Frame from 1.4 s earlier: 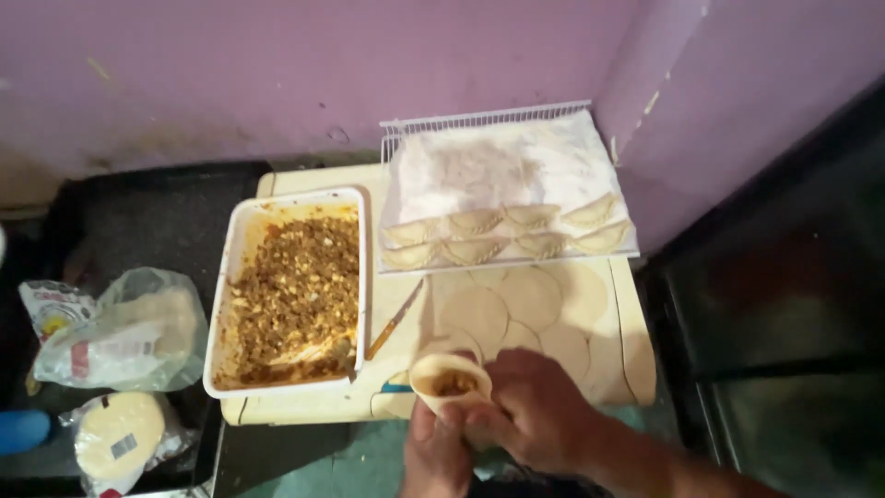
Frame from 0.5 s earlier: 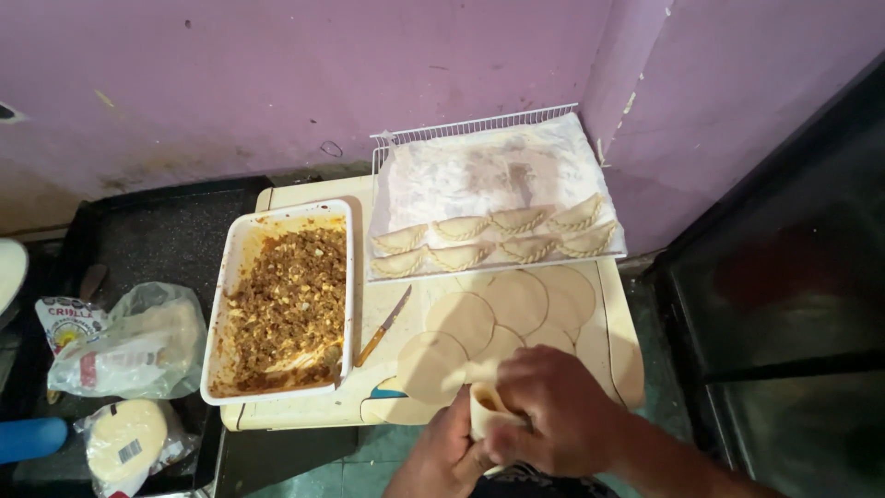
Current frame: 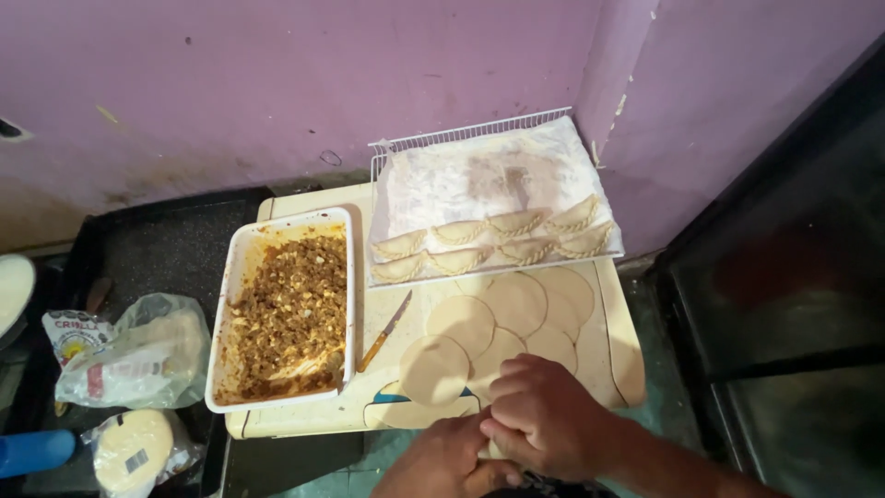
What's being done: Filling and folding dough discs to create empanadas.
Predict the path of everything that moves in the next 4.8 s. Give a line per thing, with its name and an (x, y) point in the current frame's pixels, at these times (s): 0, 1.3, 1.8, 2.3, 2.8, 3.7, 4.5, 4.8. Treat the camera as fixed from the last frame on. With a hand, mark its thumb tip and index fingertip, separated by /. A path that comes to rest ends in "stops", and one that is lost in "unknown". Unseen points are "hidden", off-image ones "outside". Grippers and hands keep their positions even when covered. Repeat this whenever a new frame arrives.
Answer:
filled dough disc (empanada): (492, 445) (465, 366) (453, 367) (452, 372) (452, 380) (462, 384) (426, 359) (374, 344)
left hand: (523, 468)/(504, 439) (495, 391)/(468, 343) (501, 423)/(469, 351) (503, 426)/(480, 357) (503, 427)/(473, 360) (513, 433)/(475, 352) (478, 408)/(468, 357) (440, 396)/(445, 351)
right hand: (482, 418)/(531, 428) (505, 422)/(503, 342) (500, 426)/(524, 414) (507, 430)/(526, 413) (501, 425)/(525, 409) (522, 412)/(549, 395) (471, 397)/(488, 388) (442, 404)/(452, 391)

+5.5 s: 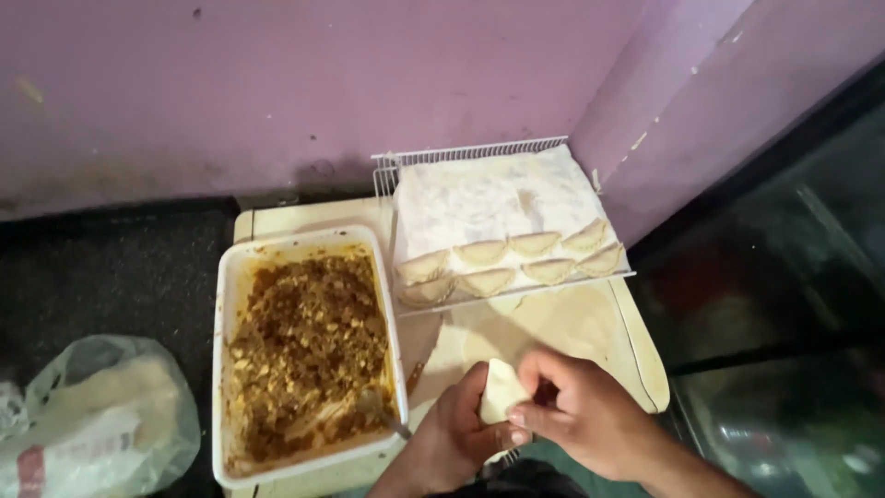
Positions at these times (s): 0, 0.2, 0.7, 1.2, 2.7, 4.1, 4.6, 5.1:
filled dough disc (empanada): (501, 394) (496, 415) (490, 431) (532, 396) (419, 245) stops
filled dough disc (empanada): (487, 406) (487, 406) (487, 406) (487, 406) (471, 430) outside outside (280, 422)
metal spoon: (390, 421) (390, 421) (390, 421) (390, 421) hidden (356, 417) (286, 446) (283, 414)
left hand: (535, 436)/(520, 403) (524, 434)/(519, 412) (507, 441)/(498, 437) (548, 405)/(539, 411) (454, 385)/(441, 362) outside outside (182, 446)/(237, 386)
right hand: (515, 418)/(530, 410) (509, 446)/(531, 423) (512, 459)/(525, 440) (534, 409)/(538, 400) (488, 408)/(480, 368) (385, 420)/(386, 418) (307, 443)/(308, 452) (340, 424)/(324, 413)

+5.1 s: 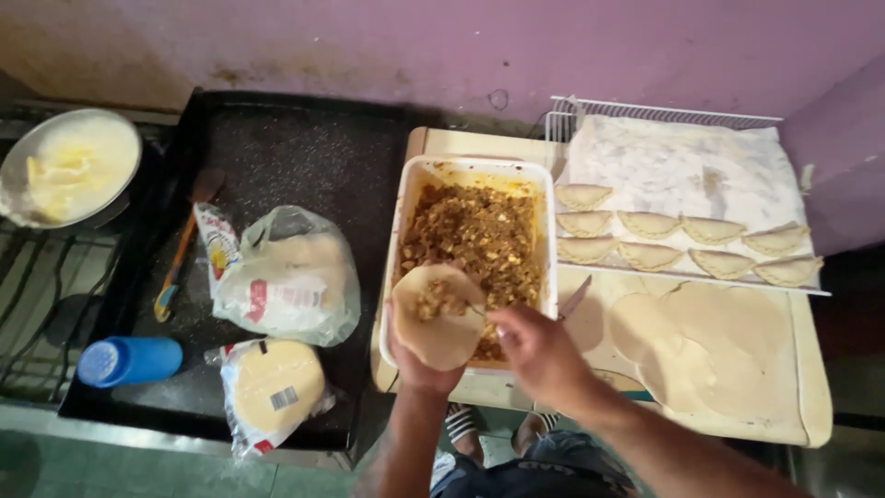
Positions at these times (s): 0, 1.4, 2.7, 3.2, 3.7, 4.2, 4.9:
filled dough disc (empanada): (438, 315) (412, 340) (349, 363) (387, 351) (427, 329) (473, 342) (690, 360)
metal spoon: (470, 307) (445, 348) (427, 351) (436, 324) (505, 338) (545, 361) (560, 357)
left hand: (383, 306)/(432, 271) (368, 327)/(407, 299) (303, 359)/(330, 324) (336, 345)/(378, 309) (379, 318)/(436, 292) (422, 339)/(490, 318) (726, 397)/(684, 347)
right hand: (501, 335)/(488, 320) (485, 376)/(462, 354) (450, 351)/(434, 345) (480, 355)/(459, 338) (547, 377)/(530, 346) (563, 390)/(571, 370) (747, 432)/(743, 406)

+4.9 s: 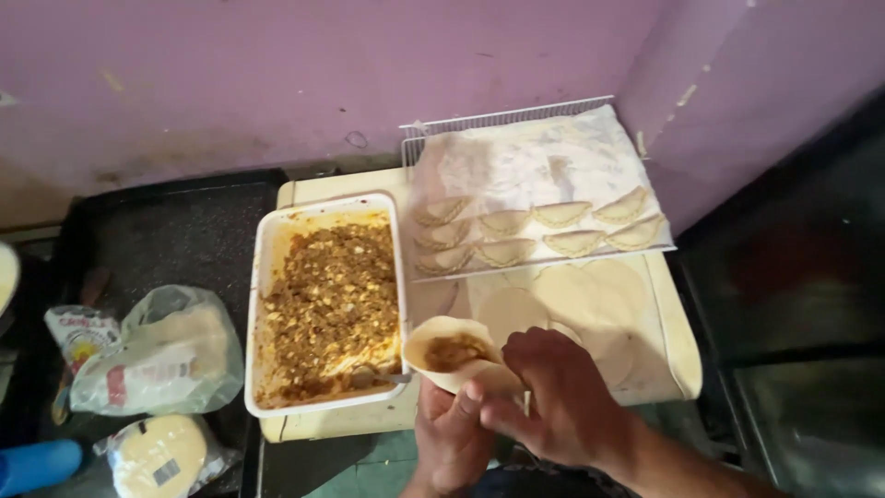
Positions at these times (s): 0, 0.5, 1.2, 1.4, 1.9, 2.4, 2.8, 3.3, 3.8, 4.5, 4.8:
filled dough disc (empanada): (456, 356) (503, 368) (502, 387) (498, 401) (496, 375) (478, 317) (473, 315) (464, 327) (420, 339) (410, 370) (398, 385)
left hand: (470, 384)/(468, 342) (500, 394)/(514, 350) (521, 414)/(504, 397) (510, 433)/(494, 410) (504, 395)/(523, 329) (512, 350)/(493, 308) (516, 348)/(486, 299) (503, 381)/(481, 317) (444, 405)/(443, 324) (422, 435)/(438, 357) (408, 439)/(429, 362)
right hand: (479, 414)/(508, 387) (520, 404)/(536, 395) (487, 396)/(528, 385) (482, 393)/(531, 391) (503, 363)/(480, 303) (520, 369)/(517, 282) (524, 372)/(522, 306) (506, 381)/(534, 374) (442, 398)/(470, 391) (415, 423)/(427, 424) (403, 453)/(421, 444)

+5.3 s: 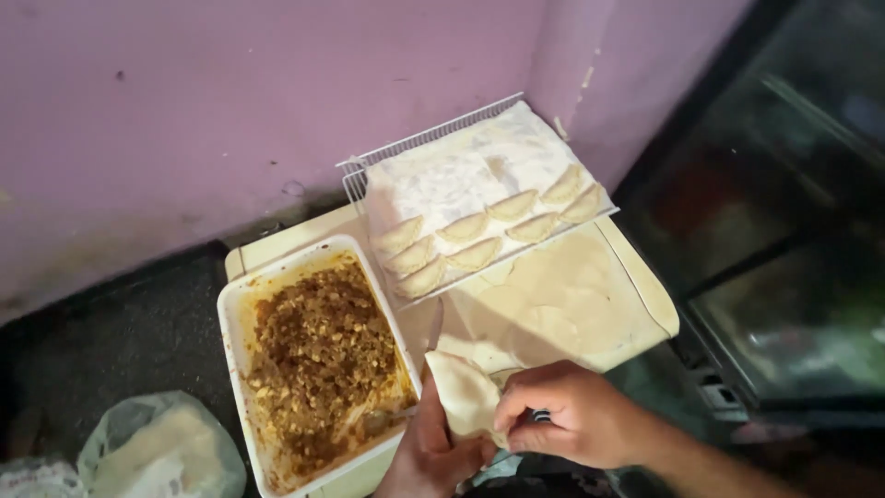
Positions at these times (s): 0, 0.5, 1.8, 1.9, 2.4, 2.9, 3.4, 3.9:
filled dough disc (empanada): (466, 396) (528, 353) (546, 359) (544, 357) (561, 345) (566, 352) (569, 352) (561, 324)
left hand: (495, 446)/(475, 357) (560, 380)/(533, 335) (565, 378)/(543, 355) (569, 378)/(543, 359) (577, 366)/(555, 353) (578, 366)/(559, 360) (576, 358)/(563, 362) (568, 326)/(554, 332)
right hand: (499, 449)/(499, 430) (569, 386)/(555, 372) (571, 372)/(571, 365) (567, 366)/(571, 358) (578, 359)/(581, 350) (584, 359)/(586, 348) (576, 348)/(580, 341) (567, 320)/(570, 317)

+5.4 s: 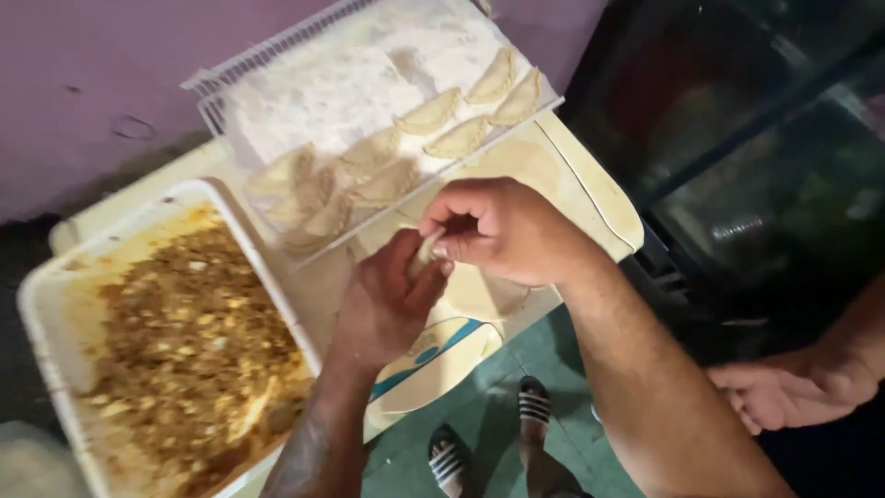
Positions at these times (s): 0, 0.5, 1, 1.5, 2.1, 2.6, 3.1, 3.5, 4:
filled dough disc (empanada): (426, 255) (402, 247) (365, 153) (349, 141) (344, 130) stops
round dough disc: (429, 254) (429, 254) (429, 254) (429, 254) (422, 264) (391, 378) outside outside outside
metal spoon: (283, 418) (283, 418) (283, 418) (283, 418) (283, 418) (283, 418) (293, 408) (233, 430) (199, 425)
left hand: (448, 269)/(434, 261) (429, 263)/(404, 224) (354, 277)/(331, 271) (302, 436)/(286, 421) (444, 366)/(434, 355) (389, 389)/(414, 393) outside outside outside/(1, 496)
right hand: (433, 249)/(431, 236) (394, 208)/(388, 194) (373, 135)/(385, 129) (363, 127)/(373, 113) (452, 237)/(456, 242) (362, 324)/(367, 324) (327, 392)/(326, 386) (275, 429)/(263, 435) (232, 419)/(231, 427)

